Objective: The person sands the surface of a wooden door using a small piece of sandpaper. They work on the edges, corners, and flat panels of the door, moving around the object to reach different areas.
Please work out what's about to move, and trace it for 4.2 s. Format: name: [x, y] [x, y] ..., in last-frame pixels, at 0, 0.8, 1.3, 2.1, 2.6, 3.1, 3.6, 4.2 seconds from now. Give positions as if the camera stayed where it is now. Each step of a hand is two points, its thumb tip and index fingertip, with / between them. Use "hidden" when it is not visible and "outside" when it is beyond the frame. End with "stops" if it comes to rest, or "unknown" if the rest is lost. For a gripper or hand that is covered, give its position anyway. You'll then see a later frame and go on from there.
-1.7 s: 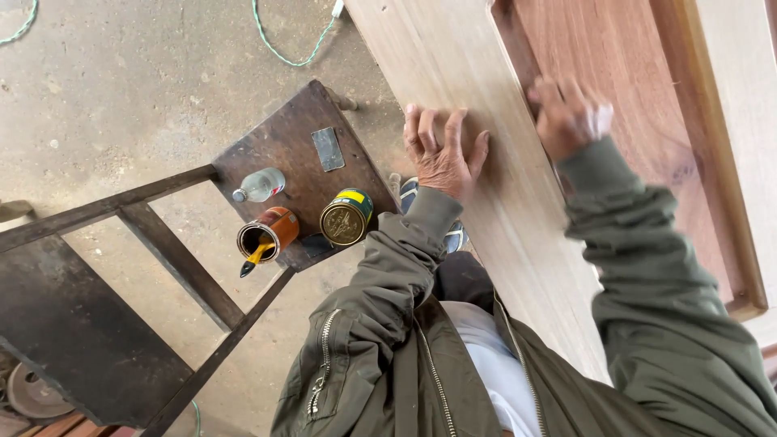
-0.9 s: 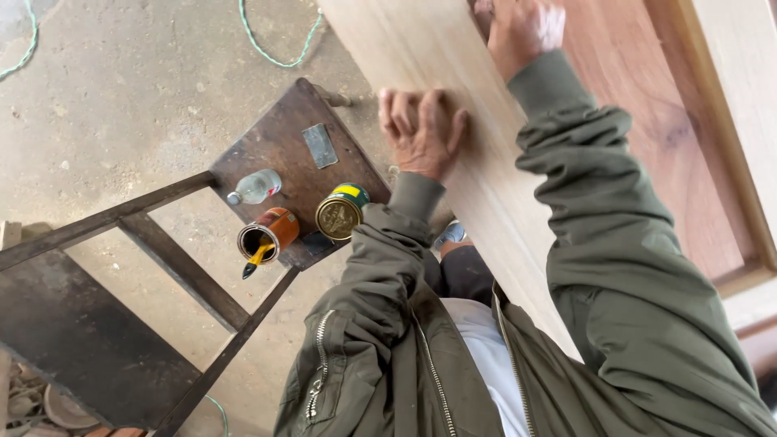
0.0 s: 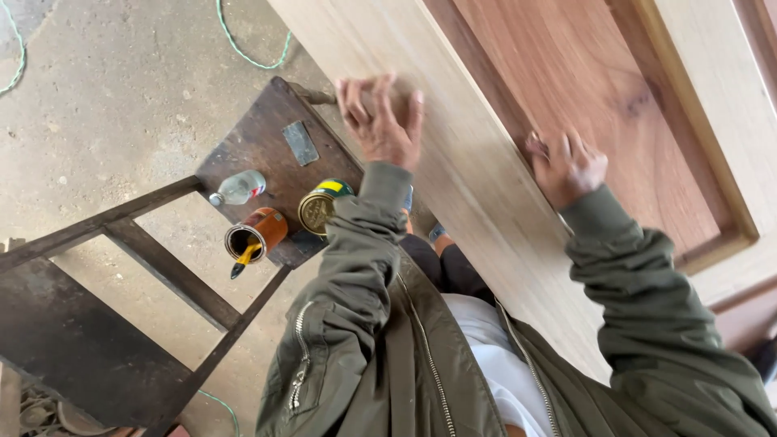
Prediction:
small folded reddish-brown sandpaper: [535, 142] [541, 151] [579, 197] [494, 93] [472, 65] [568, 226] outside [506, 110]
left hand: [419, 93]/[390, 72] [423, 92]/[394, 70] [418, 97]/[397, 75] [422, 102]/[397, 76] [420, 104]/[401, 80] [419, 109]/[403, 87] [421, 111]/[402, 87] [418, 100]/[398, 76]
right hand: [535, 138]/[547, 146] [545, 150]/[548, 155] [576, 192]/[584, 204] [494, 94]/[499, 95] [468, 65]/[481, 67] [557, 226]/[572, 229] outside [512, 103]/[508, 104]

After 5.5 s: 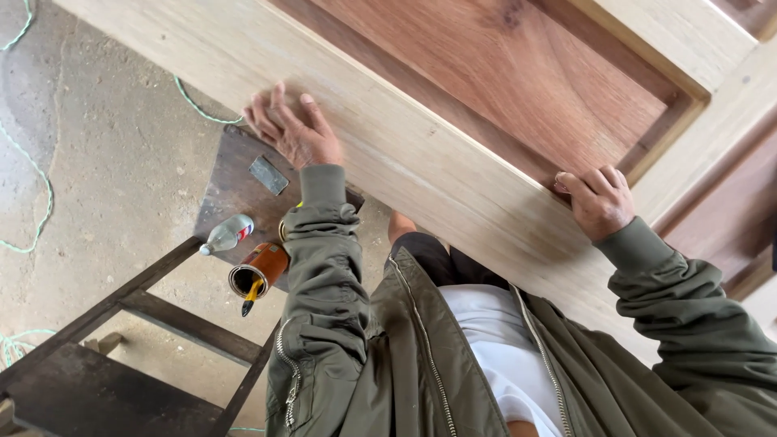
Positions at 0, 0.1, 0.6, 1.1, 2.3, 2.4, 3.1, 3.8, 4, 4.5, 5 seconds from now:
small folded reddish-brown sandpaper: [560, 185] [536, 173] [303, 20] [431, 109] [520, 164] [561, 187] [508, 152] [581, 206] [581, 200] [534, 171] [475, 128]
left hand: [305, 95]/[280, 83] [306, 95]/[279, 83] [312, 102]/[285, 87] [313, 99]/[281, 84] [311, 92]/[278, 78] [307, 91]/[277, 78] [300, 93]/[278, 80] [503, 208]/[497, 168] [450, 147]/[425, 102] [423, 135]/[394, 95] [273, 65]/[216, 41]
right hand: [569, 177]/[556, 177] [546, 163]/[534, 163] [303, 8]/[306, 15] [447, 89]/[427, 108] [537, 150]/[518, 158] [575, 179]/[558, 183] [532, 143]/[510, 147] [587, 206]/[581, 191] [580, 202]/[569, 192] [536, 173]/[527, 169] [478, 128]/[464, 124]

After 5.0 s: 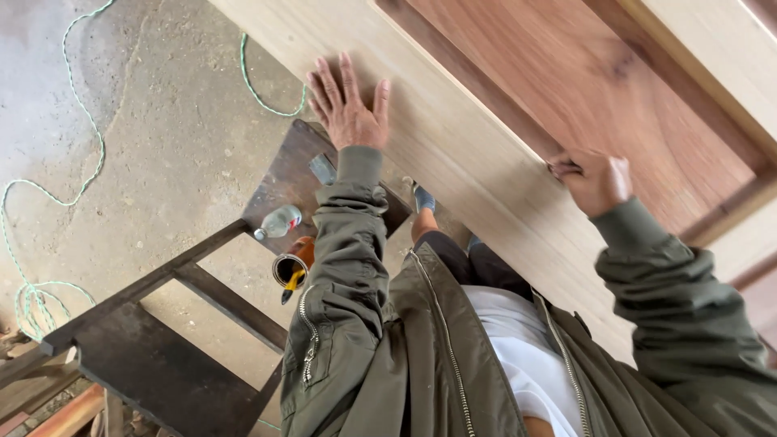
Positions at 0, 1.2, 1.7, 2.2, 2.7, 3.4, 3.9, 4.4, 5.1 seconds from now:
small folded reddish-brown sandpaper: [562, 168] outside outside [305, 49] [294, 57] [413, 149] [502, 154] [671, 221] [589, 173]
left hand: [387, 83]/[341, 55] [296, 37]/[260, 16] [289, 48]/[262, 38] [286, 49]/[264, 36] [262, 60]/[264, 37] [334, 49]/[308, 21] [482, 116]/[477, 73] [520, 135]/[509, 92] [450, 50]/[412, 10]
right hand: [565, 168]/[552, 163] outside [334, 40]/[315, 27] [320, 56]/[299, 44] [309, 61]/[285, 49] [423, 172]/[413, 147] [509, 173]/[503, 155] [688, 216]/[687, 208] [589, 169]/[598, 176]

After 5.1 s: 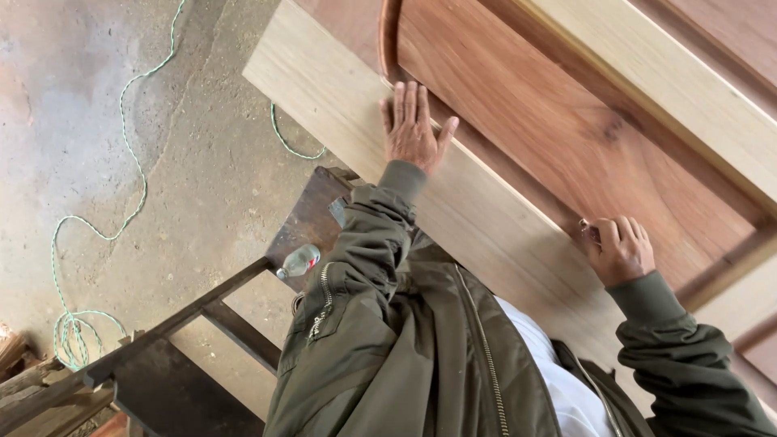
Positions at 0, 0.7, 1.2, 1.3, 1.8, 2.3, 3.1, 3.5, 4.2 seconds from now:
small folded reddish-brown sandpaper: [588, 228] [401, 79] [396, 66] [396, 72] [407, 32] [390, 59] outside outside outside
left hand: [453, 121]/[420, 87] [327, 10]/outside [319, 1]/outside outside [321, 3]/outside [324, 6]/outside [322, 6]/outside [319, 2]/outside outside
right hand: [587, 224]/[596, 231] [407, 72]/[402, 78] [402, 65]/[394, 69] [401, 67]/[395, 71] [394, 25]/[397, 25] [402, 61]/[389, 54] outside outside outside

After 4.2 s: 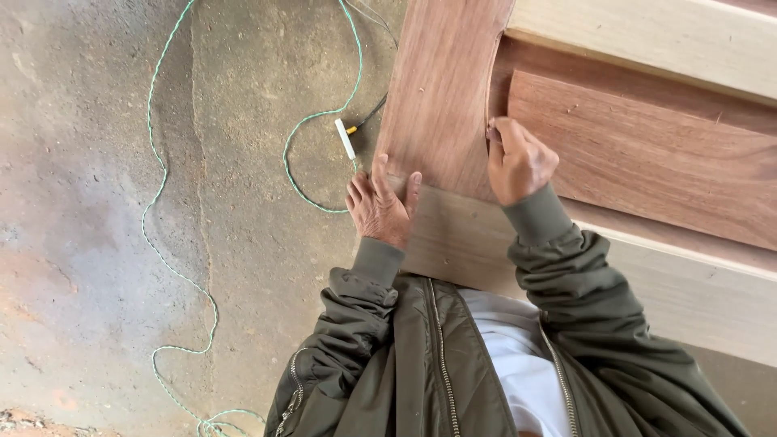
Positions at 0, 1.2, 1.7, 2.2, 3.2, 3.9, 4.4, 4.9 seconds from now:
small folded reddish-brown sandpaper: [493, 132] [490, 108] [492, 74] [495, 60] [500, 169] [499, 153] [497, 138] [517, 198]
right hand: [500, 120]/[494, 127] [507, 98]/[500, 103] [509, 75]/[496, 75] [504, 48]/[501, 61] [503, 166]/[500, 161] [501, 149]/[500, 145] [498, 140]/[500, 136] [530, 194]/[518, 193]

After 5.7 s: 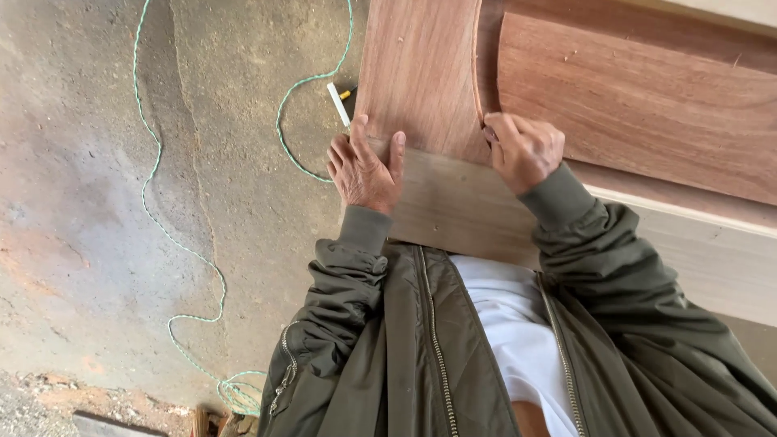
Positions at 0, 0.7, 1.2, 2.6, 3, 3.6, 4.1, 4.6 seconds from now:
small folded reddish-brown sandpaper: [489, 132] [486, 115] [480, 47] [549, 178] [529, 212] [509, 160] [508, 147] [496, 134]
left hand: [403, 139]/[362, 119] [403, 139]/[363, 118] [403, 138]/[363, 117] [531, 177]/[530, 156] [529, 203]/[522, 210] [414, 166]/[366, 143] [420, 163]/[373, 138] [412, 163]/[372, 129]
right hand: [497, 136]/[491, 134] [494, 112]/[490, 109] [490, 47]/[491, 18] [549, 165]/[536, 148] [530, 201]/[533, 198] [523, 166]/[517, 151] [518, 161]/[518, 151] [507, 138]/[502, 133]

